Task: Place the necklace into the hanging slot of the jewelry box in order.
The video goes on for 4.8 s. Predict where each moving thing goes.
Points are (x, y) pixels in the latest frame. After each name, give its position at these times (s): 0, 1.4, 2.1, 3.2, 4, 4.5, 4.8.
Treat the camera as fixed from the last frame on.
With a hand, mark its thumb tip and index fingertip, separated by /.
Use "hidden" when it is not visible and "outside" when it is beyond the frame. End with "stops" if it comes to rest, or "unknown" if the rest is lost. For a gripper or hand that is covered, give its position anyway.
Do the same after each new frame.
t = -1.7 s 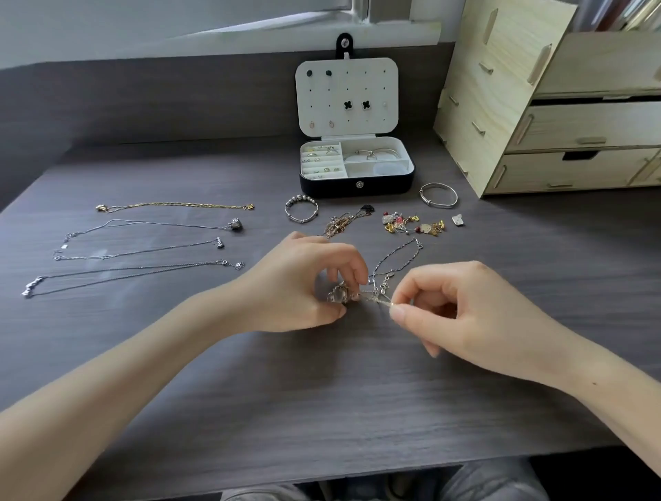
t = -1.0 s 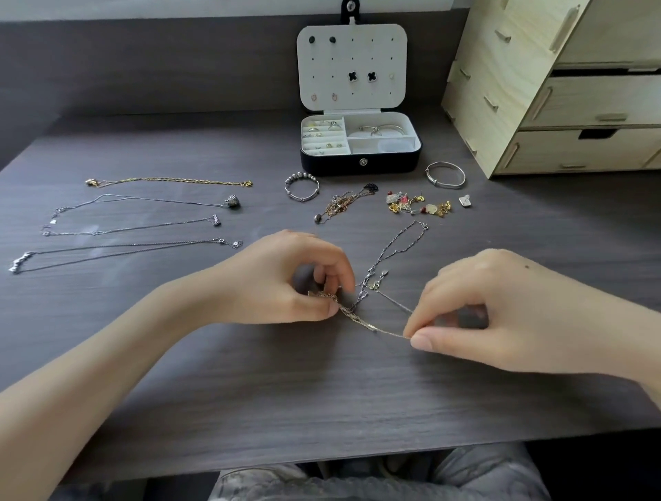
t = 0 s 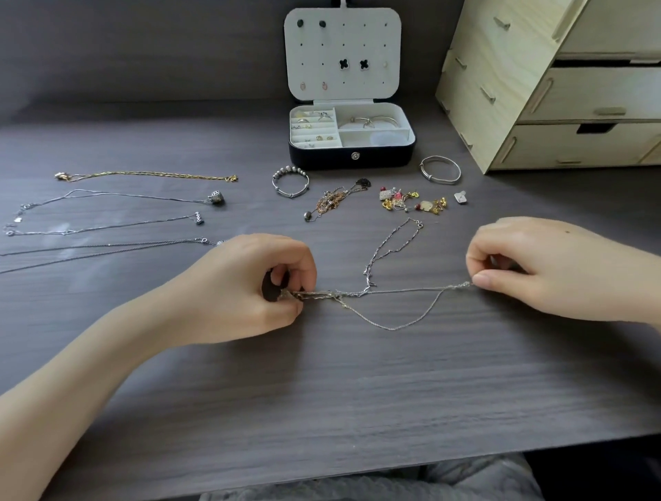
tangled gold and silver necklaces: (356, 294) (308, 304) (308, 293) (324, 299) (321, 275) stops
left hand: (293, 304)/(310, 297) (280, 314)/(273, 294) (281, 321)/(281, 311) (308, 297)/(302, 304) (313, 273)/(315, 277) (327, 283)/(321, 294) (323, 279)/(333, 273)
right hand: (468, 280)/(482, 286) (282, 285)/(284, 284) (301, 253)/(304, 256) (326, 282)/(342, 279) (324, 268)/(324, 268) (326, 275)/(325, 284) (326, 274)/(324, 285)

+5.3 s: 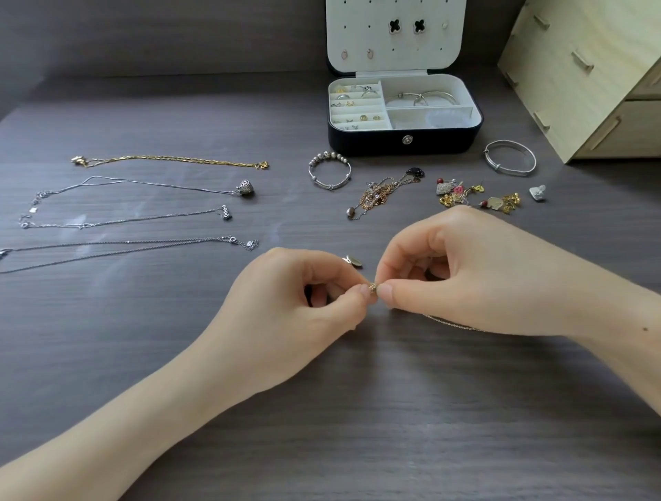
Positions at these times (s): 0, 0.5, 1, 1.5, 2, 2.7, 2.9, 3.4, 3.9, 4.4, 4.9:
tangled gold and silver necklaces: (373, 287) (371, 290) (379, 292) (385, 289) (387, 295) (379, 301) (379, 299) (374, 296) (369, 298) (371, 294) (366, 289)
left hand: (378, 291)/(386, 290) (376, 301)/(380, 299) (372, 295)/(373, 301) (379, 300)/(383, 298) (381, 301)/(381, 315) (379, 297)/(379, 311) (376, 294)/(378, 306) (354, 288)/(365, 282) (339, 286)/(350, 297) (331, 295)/(353, 291) (342, 276)/(347, 284)
right hand: (372, 291)/(375, 304) (373, 304)/(373, 307) (378, 279)/(387, 306) (378, 272)/(387, 308) (377, 274)/(384, 312) (377, 300)/(379, 311) (377, 298)/(383, 310) (374, 291)/(387, 313) (371, 283)/(383, 307) (382, 261)/(392, 273) (374, 271)/(378, 279)

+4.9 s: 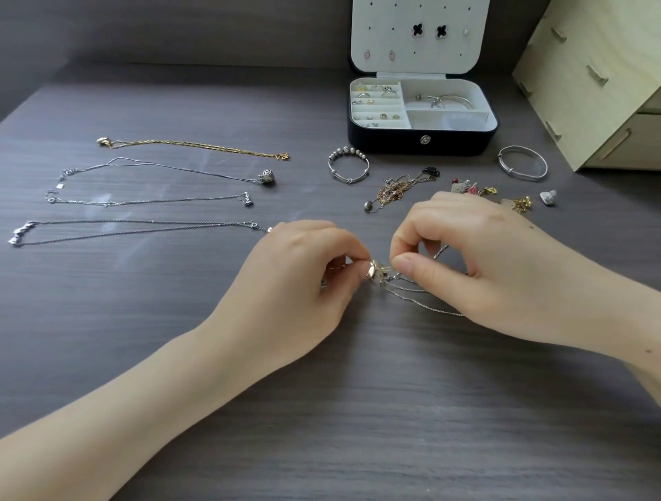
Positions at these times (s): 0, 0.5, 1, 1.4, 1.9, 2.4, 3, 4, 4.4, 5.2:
left hand: (361, 265)/(365, 273) (381, 255)/(378, 276) (376, 243)/(388, 243) (377, 241)/(366, 265) (385, 251)/(390, 254) (387, 259)/(392, 260) (390, 272)/(381, 277) (390, 272)/(386, 272) (387, 266)/(385, 268) (373, 279)/(373, 270)
right hand: (396, 258)/(398, 267) (394, 261)/(387, 269) (379, 280)/(382, 283) (386, 268)/(411, 268) (397, 277)/(405, 276) (383, 259)/(384, 271) (390, 263)/(397, 273) (380, 261)/(389, 280) (383, 266)/(389, 282) (380, 273)/(397, 283)

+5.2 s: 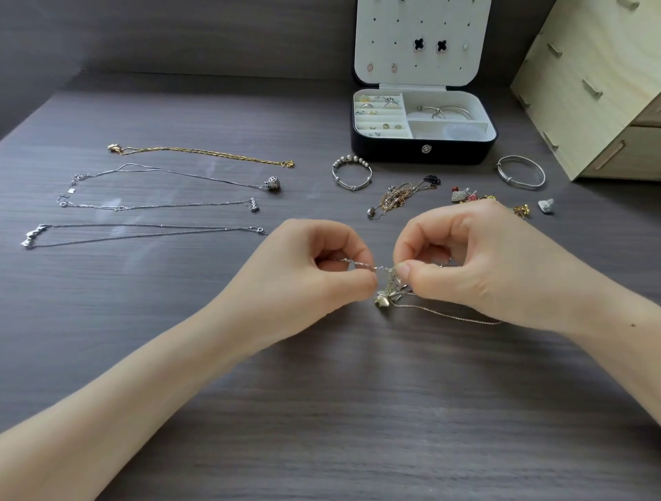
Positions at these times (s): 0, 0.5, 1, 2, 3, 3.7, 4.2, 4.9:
tangled gold and silver necklaces: (393, 290) (393, 295) (398, 292) (388, 291) (400, 256) (387, 275) (381, 271) (388, 271)
left hand: (377, 282)/(376, 274) (403, 289)/(393, 285) (397, 286)/(389, 273) (382, 265)/(390, 279) (360, 237)/(359, 254) (400, 261)/(381, 275) (368, 279)/(356, 286) (381, 265)/(382, 285)
right hand: (384, 277)/(400, 286) (387, 276)/(392, 285) (403, 265)/(403, 274) (372, 281)/(380, 276) (412, 250)/(417, 253) (377, 288)/(368, 268) (374, 282)/(367, 273) (388, 268)/(381, 247)

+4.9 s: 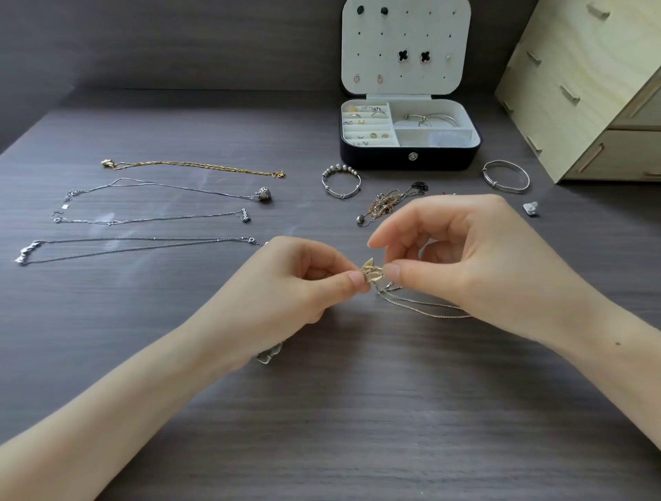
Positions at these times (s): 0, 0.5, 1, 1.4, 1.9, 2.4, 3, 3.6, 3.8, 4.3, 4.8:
tangled gold and silver necklaces: (376, 277) (376, 278) (386, 290) (384, 287) (377, 283) (363, 273) (362, 247) (388, 271) (406, 269) (433, 295) (425, 354)
left hand: (369, 272)/(371, 291) (360, 266)/(360, 291) (380, 284)/(381, 301) (361, 280)/(364, 289) (365, 265)/(363, 273) (363, 239)/(366, 254) (338, 228)/(325, 231) (324, 232)/(319, 252) (322, 229)/(317, 249) (349, 253)/(335, 262) (323, 344)/(320, 350)
right hand: (375, 275)/(367, 254) (385, 275)/(375, 251) (381, 266)/(363, 253) (393, 267)/(375, 252) (378, 283)/(360, 277) (356, 286)/(348, 273) (389, 253)/(390, 275) (452, 270)/(466, 291) (474, 262)/(493, 291) (546, 286)/(550, 315) (512, 409)/(524, 407)

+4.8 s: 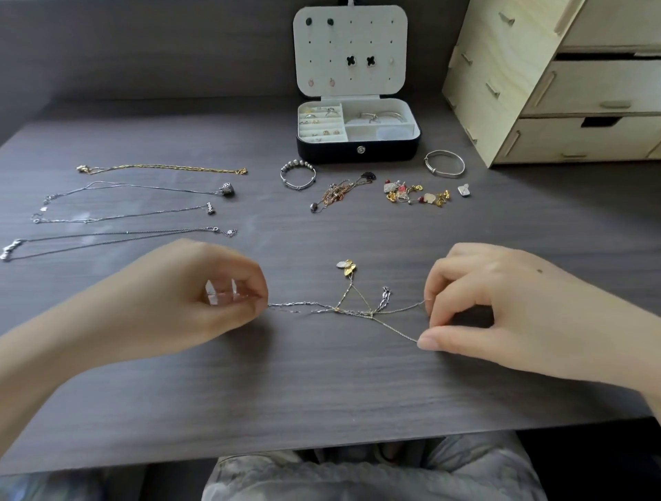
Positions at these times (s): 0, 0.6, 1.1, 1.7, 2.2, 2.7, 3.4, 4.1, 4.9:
tangled gold and silver necklaces: (353, 308) (352, 309) (367, 315) (368, 314) (376, 301) (374, 292) (375, 285) (360, 283) (333, 270)
left hand: (268, 304)/(269, 312) (289, 292)/(284, 300) (355, 309)/(354, 314) (364, 302)/(361, 309) (363, 282)/(351, 292) (347, 283)/(351, 266) (370, 263)/(366, 275) (347, 231)/(377, 213) (320, 277)/(323, 273)
right hand: (416, 341)/(438, 347) (400, 305)/(411, 303) (374, 309)/(375, 314) (378, 301)/(380, 309) (400, 290)/(402, 298) (404, 292)/(405, 298) (426, 275)/(427, 280) (417, 303)/(423, 307) (324, 277)/(343, 275)

